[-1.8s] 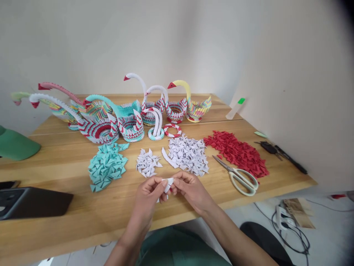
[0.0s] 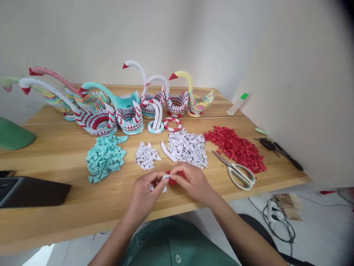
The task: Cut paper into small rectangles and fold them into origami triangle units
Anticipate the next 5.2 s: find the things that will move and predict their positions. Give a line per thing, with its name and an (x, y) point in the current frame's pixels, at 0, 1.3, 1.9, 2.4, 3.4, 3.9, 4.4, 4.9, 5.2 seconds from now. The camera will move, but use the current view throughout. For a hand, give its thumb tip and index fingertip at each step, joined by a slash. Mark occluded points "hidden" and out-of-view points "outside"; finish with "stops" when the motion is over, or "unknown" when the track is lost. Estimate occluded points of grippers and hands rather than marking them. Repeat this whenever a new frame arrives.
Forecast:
small folded white paper piece: (166, 177) (167, 177) (167, 178) (165, 181) (166, 179) (165, 179) (168, 175) (171, 171) (168, 166)
left hand: (167, 179)/(168, 182) (169, 180)/(167, 187) (164, 178)/(166, 187) (165, 186)/(165, 192) (160, 181)/(164, 185) (162, 181)/(162, 186) (163, 177)/(158, 187) (168, 177)/(166, 185) (166, 169)/(164, 177)
right hand: (171, 175)/(170, 178) (170, 173)/(170, 180) (168, 174)/(170, 180) (165, 175)/(170, 182) (167, 170)/(174, 183) (165, 174)/(170, 185) (174, 169)/(171, 180) (171, 168)/(172, 177) (172, 161)/(175, 172)

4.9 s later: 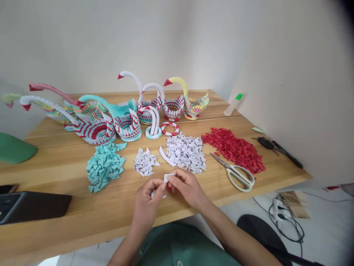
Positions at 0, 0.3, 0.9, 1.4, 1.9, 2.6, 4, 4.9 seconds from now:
left hand: (166, 183)/(164, 192) (163, 176)/(162, 184) (170, 179)/(167, 188) (165, 175)/(166, 185) (165, 178)/(164, 178) (168, 180)/(171, 177) (167, 179)/(168, 184) (165, 183)/(169, 174)
right hand: (168, 175)/(170, 183) (169, 168)/(172, 178) (167, 171)/(174, 179) (170, 170)/(171, 176) (170, 175)/(167, 172) (174, 174)/(169, 174) (173, 179)/(167, 175) (171, 182)/(168, 180)

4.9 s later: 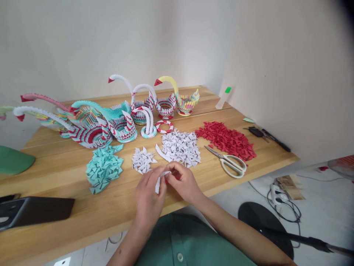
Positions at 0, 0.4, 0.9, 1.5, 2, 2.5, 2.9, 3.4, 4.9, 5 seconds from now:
small folded white paper piece: (165, 174) (166, 172) (171, 171) (173, 170) (173, 170) (170, 169) (165, 171) (168, 177) (165, 177) (164, 178)
left hand: (162, 176)/(165, 168) (163, 172)/(163, 166) (168, 173)/(170, 167) (171, 173)/(173, 168) (170, 174)/(174, 169) (167, 175)/(167, 168) (163, 174)/(165, 175) (165, 176)/(168, 182) (162, 176)/(163, 182) (163, 176)/(163, 182)
right hand: (168, 175)/(164, 173) (169, 172)/(164, 170) (173, 170)/(170, 170) (176, 170)/(174, 168) (174, 170)/(172, 170) (174, 169)/(169, 163) (168, 175)/(163, 166) (169, 171)/(168, 174) (166, 173)/(164, 174) (166, 173)/(164, 173)

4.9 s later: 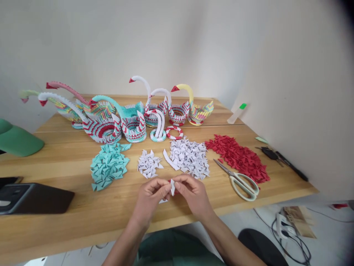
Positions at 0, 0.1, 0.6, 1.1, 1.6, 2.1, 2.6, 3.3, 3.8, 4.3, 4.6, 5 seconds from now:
small folded white paper piece: (173, 187) (172, 187) (171, 185) (173, 185) (173, 184) (170, 185) (172, 186) (174, 189) (173, 187) (172, 189) (171, 186) (163, 172)
left hand: (171, 185)/(170, 192) (172, 185)/(170, 192) (171, 183)/(168, 190) (170, 184)/(171, 191) (172, 185)/(172, 190) (173, 184)/(170, 189) (172, 188)/(171, 186) (171, 192)/(173, 195) (172, 190)/(171, 189) (169, 186)/(171, 191) (170, 183)/(171, 189) (162, 171)/(162, 171)
right hand: (174, 183)/(172, 183) (175, 183)/(172, 182) (174, 182)/(171, 182) (175, 181)/(172, 181) (175, 180)/(172, 181) (174, 183)/(170, 184) (177, 184)/(172, 182) (176, 187)/(174, 189) (176, 186)/(175, 185) (177, 189)/(175, 193) (175, 188)/(173, 193) (224, 185)/(217, 181)

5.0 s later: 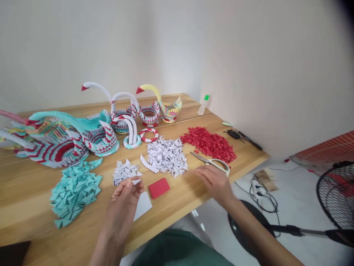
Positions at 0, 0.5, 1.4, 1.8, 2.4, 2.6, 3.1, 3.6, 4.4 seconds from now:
small folded white paper piece: (136, 181) (134, 181) (132, 185) (130, 183) (130, 185) (133, 183) (131, 184) (129, 183) (128, 182)
white-handled scissors: (212, 163) (200, 172) (164, 198) (164, 200) (161, 198) (157, 197) (159, 198) (160, 199) (179, 183)
left hand: (133, 181)/(135, 180) (131, 180)/(134, 178) (130, 181)/(134, 182) (125, 180)/(128, 182) (127, 180)/(130, 183) (129, 179)/(131, 182) (127, 180)/(129, 183) (125, 179)/(127, 182) (123, 179)/(125, 181)

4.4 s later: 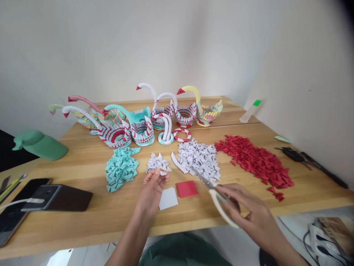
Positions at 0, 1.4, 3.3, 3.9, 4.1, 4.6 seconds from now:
small folded white paper piece: (164, 174) (167, 177) (169, 182) (175, 188) stops
white-handled scissors: (216, 192) (242, 176) (247, 179) stops
left hand: (160, 170)/(161, 172) (165, 174)/(165, 176) (165, 182)/(168, 191) (172, 190)/(172, 198) (171, 188)/(172, 194) (172, 187)/(174, 195)
right hand: (225, 199)/(216, 187) (245, 186)/(240, 177) outside (177, 188)/(177, 196) (177, 185)/(177, 194) (180, 184)/(178, 192)

